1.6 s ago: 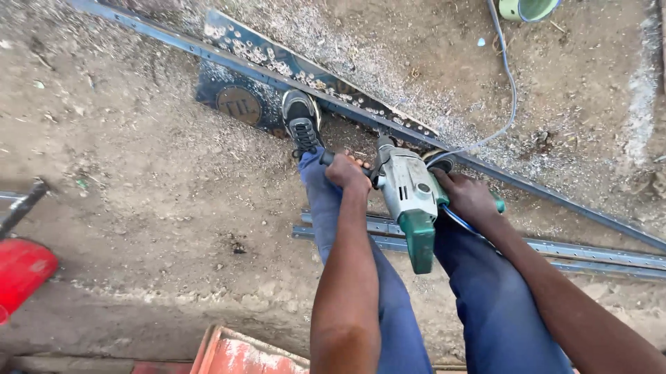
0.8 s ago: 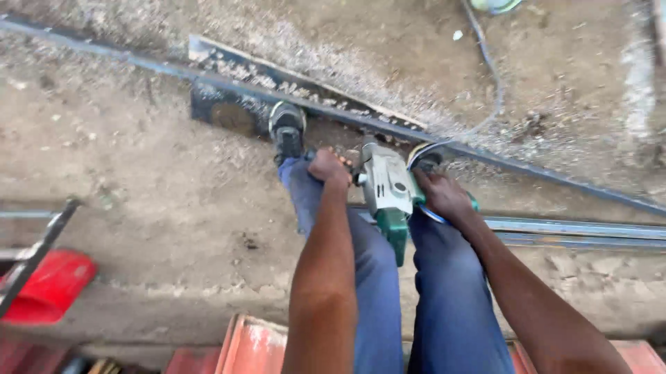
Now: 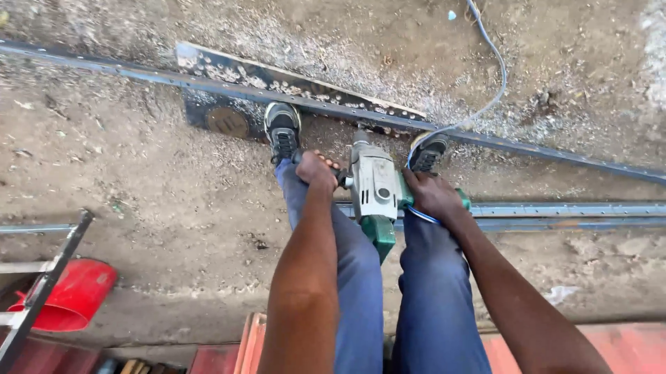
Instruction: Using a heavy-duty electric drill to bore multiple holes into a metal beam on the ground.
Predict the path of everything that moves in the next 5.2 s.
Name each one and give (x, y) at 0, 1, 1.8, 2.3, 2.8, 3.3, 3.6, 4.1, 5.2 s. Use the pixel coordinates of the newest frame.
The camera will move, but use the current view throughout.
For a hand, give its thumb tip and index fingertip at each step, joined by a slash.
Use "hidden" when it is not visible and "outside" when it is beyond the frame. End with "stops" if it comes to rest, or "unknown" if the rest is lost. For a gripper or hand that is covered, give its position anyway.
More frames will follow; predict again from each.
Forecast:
grey and green electric drill: (376, 190) (389, 186) (383, 185) (383, 188) (383, 188) (379, 182) (385, 185) (385, 182) (388, 181)
left hand: (323, 155)/(322, 155) (328, 157)/(324, 156) (329, 165)/(322, 161) (321, 172)/(313, 165) (316, 171)/(319, 160) (320, 172)/(324, 161) (323, 173)/(327, 162) (327, 160)/(327, 158) (326, 173)/(325, 158)

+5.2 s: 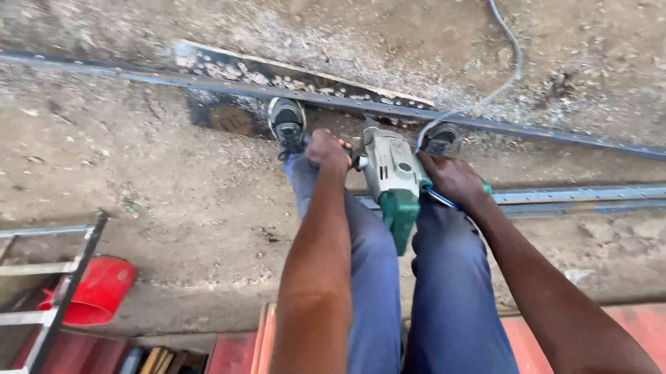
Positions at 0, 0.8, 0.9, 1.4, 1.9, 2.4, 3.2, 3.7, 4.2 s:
grey and green electric drill: (393, 175) (380, 172) (382, 169) (386, 177) (385, 188) (387, 180) (385, 179) (392, 176) (398, 169)
left hand: (330, 169)/(327, 154) (320, 152)/(318, 145) (318, 152)/(318, 147) (322, 128)/(326, 128) (305, 142)/(317, 145) (317, 136)/(325, 143) (330, 159)/(335, 159) (340, 159)/(340, 160) (343, 156)/(338, 155)

